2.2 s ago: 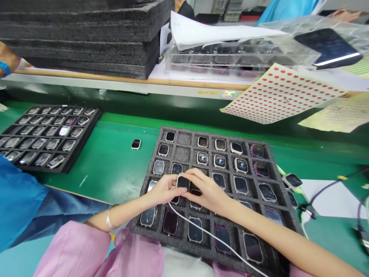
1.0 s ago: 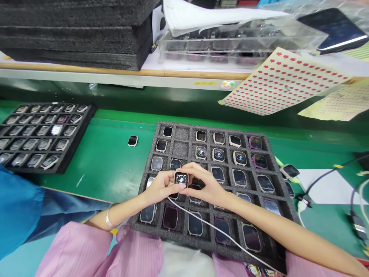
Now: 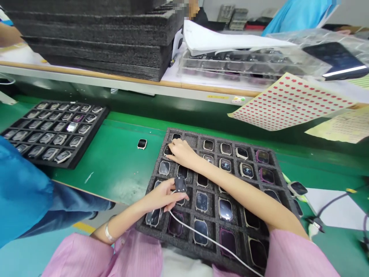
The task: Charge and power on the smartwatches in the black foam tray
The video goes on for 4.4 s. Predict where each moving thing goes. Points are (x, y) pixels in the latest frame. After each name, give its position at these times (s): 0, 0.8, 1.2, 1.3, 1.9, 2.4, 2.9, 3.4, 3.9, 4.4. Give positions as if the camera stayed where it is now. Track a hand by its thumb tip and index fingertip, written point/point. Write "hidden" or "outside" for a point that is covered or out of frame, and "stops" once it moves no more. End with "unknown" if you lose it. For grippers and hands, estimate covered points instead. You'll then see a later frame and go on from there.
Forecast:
black charging puck with white cable: (180, 185) (174, 185) hidden hidden hidden hidden (175, 185) (169, 192) (167, 188) hidden
silver smartwatch: (169, 150) (178, 184) (177, 188) (177, 188) (178, 189) (178, 191) (180, 163) (169, 150) stops
silver smartwatch: (164, 168) (164, 168) (164, 168) (164, 168) (164, 168) (164, 168) (164, 168) (162, 166) (168, 172) (168, 192)
left hand: (187, 193)/(184, 189) (185, 191)/(185, 184) (184, 192)/(183, 189) (184, 193)/(183, 189) (184, 193)/(184, 189) (182, 196)/(184, 191) (182, 194)/(183, 188) (176, 203)/(175, 198) (175, 205)/(174, 189) (175, 198)/(176, 189)
right hand: (167, 154)/(169, 149) (180, 191)/(175, 178) (179, 194)/(174, 180) (179, 195)/(174, 180) (178, 197)/(174, 180) (177, 199)/(176, 184) (177, 167)/(176, 158) (165, 170)/(167, 163) (169, 181)/(166, 172) (172, 198)/(164, 188)

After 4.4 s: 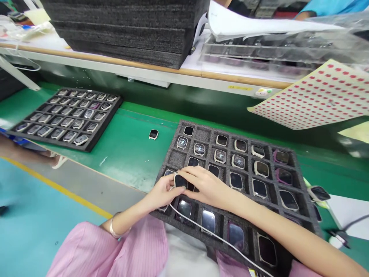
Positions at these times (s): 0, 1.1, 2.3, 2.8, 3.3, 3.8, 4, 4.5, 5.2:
silver smartwatch: (180, 182) (181, 186) (179, 160) stops
silver smartwatch: (193, 162) (193, 162) (194, 164) (184, 185) (184, 190) (184, 191) (184, 191) (184, 191) (199, 164)
left hand: (187, 188)/(188, 181) (186, 192)/(188, 185) (192, 202)/(191, 189) (190, 193)/(190, 185) (191, 195)/(192, 187) (189, 196)/(189, 189) (189, 196)/(189, 189) (190, 196)/(189, 190) (191, 202)/(191, 194)
right hand: (184, 189)/(177, 178) (183, 194)/(179, 182) (193, 170)/(196, 161) (184, 194)/(180, 182) (183, 198)/(181, 182) (182, 199)/(181, 183) (183, 199)/(181, 183) (182, 199)/(181, 183) (197, 172)/(196, 161)

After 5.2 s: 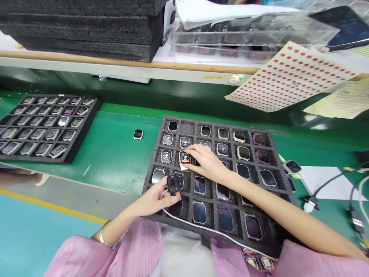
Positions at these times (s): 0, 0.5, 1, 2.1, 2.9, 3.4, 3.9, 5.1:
black charging puck with white cable: (174, 183) (173, 184) (181, 185) hidden hidden hidden (195, 178) hidden
black foam tray of smartwatches: (213, 178) (213, 178) (213, 178) (213, 178) (211, 178) (208, 160) stops
silver smartwatch: (185, 157) (183, 159) (182, 149) stops
silver smartwatch: hidden hidden (200, 165) (190, 187) (190, 187) (193, 178) (205, 146) (201, 151)
silver smartwatch: (221, 167) (221, 167) (221, 167) (221, 167) (221, 167) (221, 167) (221, 167) (205, 187)
left hand: (179, 197)/(179, 188) (180, 194)/(180, 188) (190, 195)/(189, 188) (195, 193)/(194, 189) (197, 193)/(195, 191) (201, 183)/(199, 178) (205, 199)/(200, 182) (214, 198)/(212, 188)
right hand: (184, 166)/(182, 155) (182, 165)/(179, 156) (202, 170)/(202, 162) (189, 195)/(187, 179) (229, 230)/(205, 203) (202, 200)/(197, 167) (201, 155)/(201, 143) (210, 194)/(202, 181)

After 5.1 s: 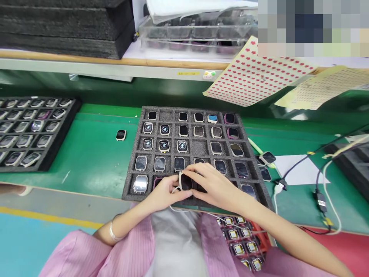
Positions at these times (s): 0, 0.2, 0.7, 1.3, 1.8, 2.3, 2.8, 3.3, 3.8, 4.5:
silver smartwatch: (185, 182) (183, 183) (183, 186) (184, 188) (184, 189) (187, 188) (201, 150) stops
silver smartwatch: (216, 148) (216, 148) (216, 148) (216, 148) (216, 148) (216, 148) (218, 153) (219, 159) (199, 185) (193, 185)
left hand: (193, 192)/(193, 182) (191, 190)/(190, 185) (188, 192)/(187, 189) (189, 194)/(190, 189) (191, 194)/(189, 191) (193, 198)/(191, 191) (207, 199)/(204, 189) (206, 201)/(204, 189) (207, 201)/(202, 189) (199, 190)/(198, 190)
right hand: (190, 189)/(182, 176) (188, 190)/(179, 178) (186, 194)/(179, 180) (185, 199)/(180, 181) (185, 197)/(180, 182) (190, 195)/(185, 178) (212, 156)/(208, 144) (215, 170)/(215, 155) (200, 193)/(196, 177) (191, 193)/(190, 180)

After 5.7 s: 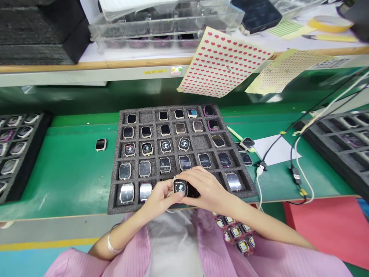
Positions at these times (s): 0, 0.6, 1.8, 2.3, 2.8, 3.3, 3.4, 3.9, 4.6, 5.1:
black charging puck with white cable: hidden hidden (184, 187) (183, 186) (176, 184) hidden hidden hidden hidden (184, 198)
silver smartwatch: (180, 188) (181, 188) (205, 143) stops
silver smartwatch: (218, 141) (218, 141) (222, 143) (224, 141) (184, 182) (178, 185) (179, 186) (179, 187) (179, 188) (223, 138)
left hand: (185, 192)/(184, 192) (186, 192)/(183, 194) (192, 197)/(194, 190) (192, 197)/(193, 191) (191, 198)/(189, 182) (183, 189)/(186, 188) (183, 191)/(184, 190) (184, 192)/(184, 194) (184, 192)/(185, 193) (192, 208)/(190, 202)
right hand: (178, 197)/(176, 180) (178, 198)/(177, 181) (221, 149)/(214, 140) (221, 146)/(217, 136) (183, 194)/(176, 178) (177, 196)/(170, 177) (177, 198)/(171, 178) (179, 201)/(172, 176) (180, 200)/(173, 176) (220, 147)/(219, 134)

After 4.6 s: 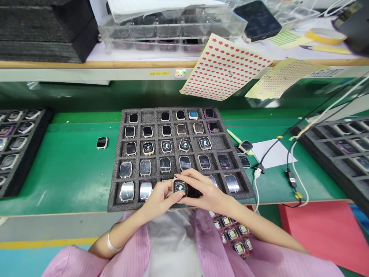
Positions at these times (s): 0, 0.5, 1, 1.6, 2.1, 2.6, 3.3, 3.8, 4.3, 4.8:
black charging puck with white cable: hidden (184, 198) (188, 192) (192, 185) hidden hidden hidden hidden hidden (185, 182)
silver smartwatch: (179, 188) (223, 140) (217, 145) stops
purple smartwatch: (224, 162) (224, 162) (225, 169) (198, 186) (191, 183) (191, 187) (187, 199) (191, 190) (190, 190) (224, 163)
left hand: (185, 191)/(185, 193) (192, 207)/(190, 202) unknown
right hand: (181, 200)/(174, 176) (220, 149)/(220, 136) (228, 177)/(224, 166) (203, 198)/(198, 176) (192, 193)/(186, 174) (191, 195)/(186, 176) (198, 206)/(189, 189) (192, 200)/(186, 180) (190, 199)/(186, 180) (226, 167)/(223, 154)

